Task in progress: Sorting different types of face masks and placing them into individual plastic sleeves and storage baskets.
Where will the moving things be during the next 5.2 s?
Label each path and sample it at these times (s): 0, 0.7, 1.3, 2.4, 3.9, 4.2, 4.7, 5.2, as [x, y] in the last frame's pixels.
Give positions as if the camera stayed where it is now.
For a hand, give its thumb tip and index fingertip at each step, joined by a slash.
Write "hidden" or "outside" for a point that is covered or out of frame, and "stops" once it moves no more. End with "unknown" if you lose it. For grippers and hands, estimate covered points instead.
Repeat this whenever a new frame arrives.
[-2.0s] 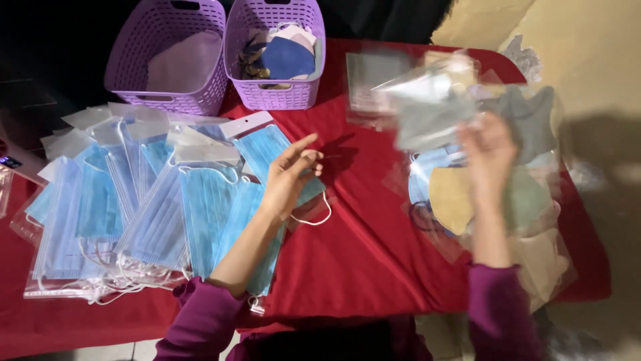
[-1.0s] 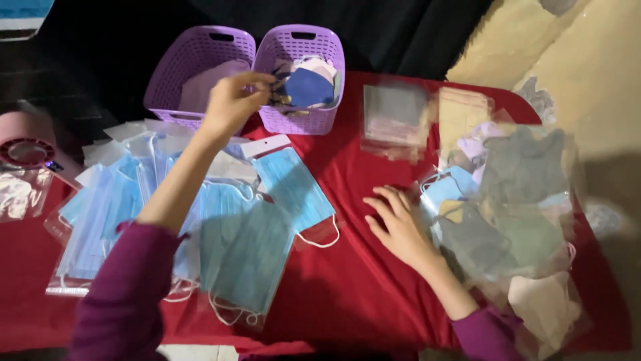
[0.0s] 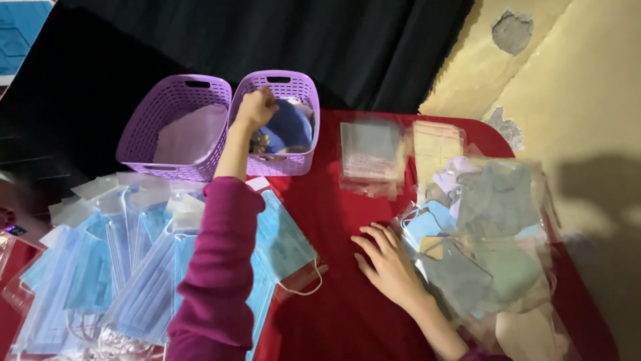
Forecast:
dark blue cloth mask: [287, 125] [331, 264] [331, 264] [331, 264] [385, 242] [379, 210] [360, 224] [358, 227]
clear plastic sleeve: hidden hidden [370, 175] [384, 217] [310, 195] [315, 185] [315, 194] [316, 193]
left hand: [276, 106]/[272, 100] [300, 216]/[298, 208] [255, 250]/[262, 210] [301, 223]/[294, 219] [303, 196]/[283, 165] [329, 197]/[310, 175] [319, 208]/[309, 188] [315, 203]/[315, 189]
right hand: [357, 255]/[353, 239] [371, 247]/[367, 235] [383, 170]/[383, 162] [384, 226]/[384, 216] [382, 237]/[393, 220] [382, 202]/[389, 197] [355, 224]/[366, 206] [357, 230]/[364, 213]

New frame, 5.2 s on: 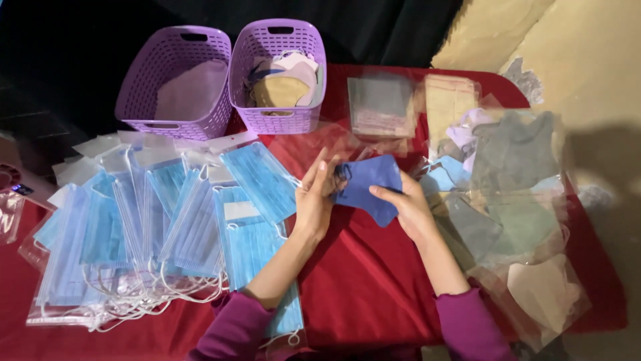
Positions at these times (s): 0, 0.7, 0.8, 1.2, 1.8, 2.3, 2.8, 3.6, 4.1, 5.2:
dark blue cloth mask: [370, 187] [375, 183] [378, 181] [367, 182] [351, 175] [348, 174] [344, 162] [366, 169] [434, 155] [482, 244]
clear plastic sleeve: [325, 152] [328, 158] [326, 153] [339, 164] [340, 174] [341, 172] [343, 173] [365, 194] [431, 183] [451, 237]
left hand: [324, 163]/[323, 149] [328, 165]/[337, 151] [333, 173]/[337, 160] [344, 178]/[320, 152] [346, 178]/[348, 172] [342, 176]/[343, 168] [355, 181]/[350, 170] [368, 191]/[360, 168] outside [189, 290]/[188, 306]
right hand: [368, 190]/[375, 172] [371, 185]/[381, 166] [373, 180]/[385, 162] [368, 182]/[379, 163] [368, 185]/[371, 176] [367, 188]/[371, 183] [366, 189]/[368, 184] [387, 175]/[395, 160] [456, 160]/[467, 146] [532, 160]/[571, 133]

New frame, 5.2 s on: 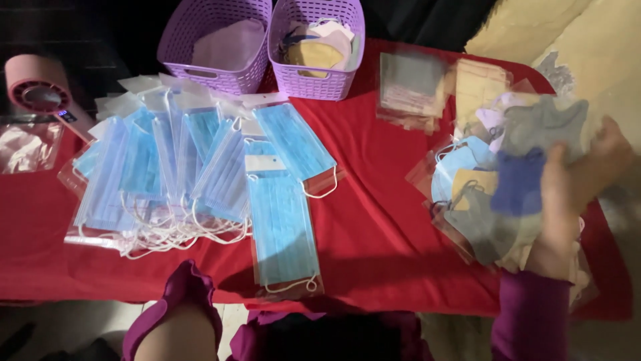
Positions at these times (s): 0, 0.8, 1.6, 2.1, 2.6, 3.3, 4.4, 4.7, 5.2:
tan cloth mask: [312, 55] [312, 55] [312, 55] [312, 55] [323, 61] [311, 46] [393, 156] [396, 159] [439, 135]
clear plastic sleeve: hidden [406, 107] [379, 129] [391, 163] [393, 162] [393, 162] hidden hidden [390, 168]
left hand: [208, 243]/[207, 257] [280, 186]/[281, 194] [335, 126]/[341, 128] [296, 43]/[303, 41] [313, 59]/[317, 45] [302, 60]/[299, 23] [373, 165]/[378, 159] [388, 158]/[389, 141] [379, 155]/[361, 140]
right hand: [562, 148]/[607, 122] [418, 94]/[414, 89] [392, 134]/[389, 135] [382, 192]/[380, 167] [390, 185]/[381, 160] [405, 168]/[404, 146] [395, 167]/[398, 152] [396, 168]/[396, 157] [435, 149]/[439, 150]

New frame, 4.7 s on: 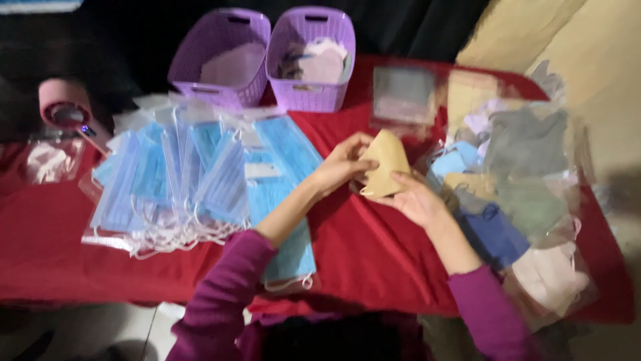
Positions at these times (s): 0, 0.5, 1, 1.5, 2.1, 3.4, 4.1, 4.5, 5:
tan cloth mask: [385, 164] [428, 142] [448, 142] [407, 151] [381, 167] [390, 160] [391, 158] [382, 158] [370, 157]
clear plastic sleeve: hidden [383, 174] [370, 162] [346, 128] [356, 119] [361, 136] [368, 134] [363, 138] [359, 141]
left hand: [377, 164]/[378, 148] [373, 162]/[356, 148] [357, 159]/[354, 145] [341, 130]/[340, 124] [338, 123]/[336, 114] [365, 165]/[365, 138] [374, 169]/[375, 157] [368, 163]/[365, 137] [351, 153]/[352, 133]
right hand: [386, 173]/[385, 163] [424, 154]/[429, 156] [443, 151]/[441, 147] [407, 163]/[408, 159] [383, 178]/[389, 170] [390, 167]/[392, 162] [390, 166]/[397, 156] [398, 160]/[400, 153] [395, 164]/[394, 159]

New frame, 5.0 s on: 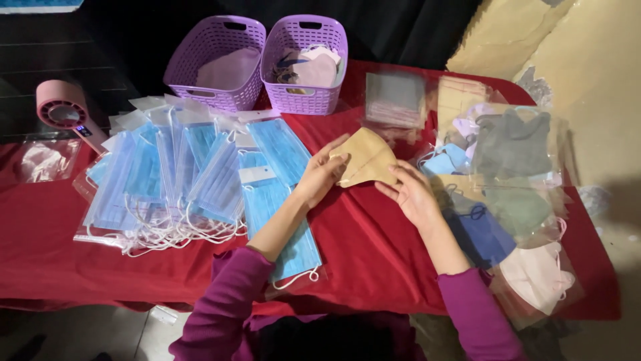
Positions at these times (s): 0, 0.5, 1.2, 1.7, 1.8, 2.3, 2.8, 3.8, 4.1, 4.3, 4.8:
tan cloth mask: [366, 157] [365, 154] [370, 159] [367, 151] [367, 150] [351, 145] [356, 142] [363, 141] [334, 125] [342, 130] [444, 133]
clear plastic sleeve: [356, 143] [347, 137] [351, 142] [353, 144] [355, 144] [345, 139] [353, 146] [362, 148] [342, 139] [347, 140] [452, 137]
left hand: [348, 155]/[349, 136] [363, 164]/[360, 148] [350, 161]/[343, 131] [352, 161]/[351, 140] [355, 159]/[358, 151] [334, 145]/[336, 145] [342, 147]/[348, 150] [350, 155]/[349, 156] [325, 139]/[319, 144] [331, 142]/[327, 147] [325, 136]/[333, 118]
right hand: [391, 166]/[390, 161] [387, 168]/[387, 165] [383, 173]/[385, 171] [384, 168]/[385, 168] [381, 168]/[383, 169] [367, 174]/[370, 173] [350, 187]/[341, 161] [346, 195]/[349, 159] [368, 176]/[359, 168] [386, 160]/[371, 156] [483, 130]/[495, 125]

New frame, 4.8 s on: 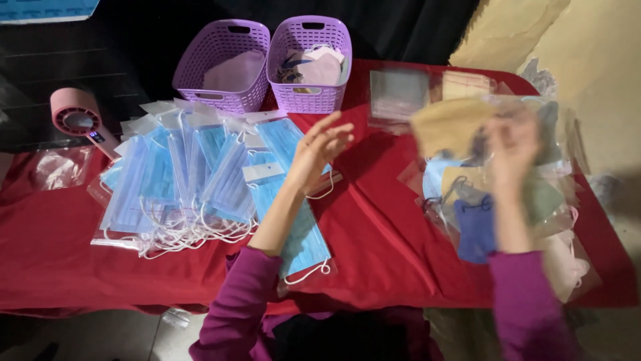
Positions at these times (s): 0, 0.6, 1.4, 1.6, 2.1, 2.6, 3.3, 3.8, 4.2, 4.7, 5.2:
tan cloth mask: [451, 125] [495, 185] stops
clear plastic sleeve: [459, 128] [498, 188] stops
pale pink cloth mask: [319, 69] [319, 69] [319, 69] [319, 69] [326, 67] [319, 63] [350, 161] stops
clear plastic sleeve: hidden hidden hidden hidden hidden hidden hidden hidden [397, 109] [384, 94] [350, 114]
left hand: [333, 131]/[340, 114] [294, 115]/[298, 93] [295, 67]/[298, 59] [309, 71]/[304, 58] [311, 65]/[311, 62] [303, 50]/[307, 51] [345, 141]/[346, 138] [308, 192]/[312, 138] [289, 176]/[291, 132] [331, 88]/[341, 113] [344, 114]/[344, 108]
right hand: [489, 121]/[501, 115] [522, 125]/[541, 103] [421, 192]/[422, 174] [387, 200]/[382, 180] [385, 194]/[377, 178] [386, 190]/[378, 175] [385, 191]/[378, 178] [424, 122]/[421, 120] [399, 107]/[397, 97] [383, 108]/[384, 104] [388, 140]/[391, 128]

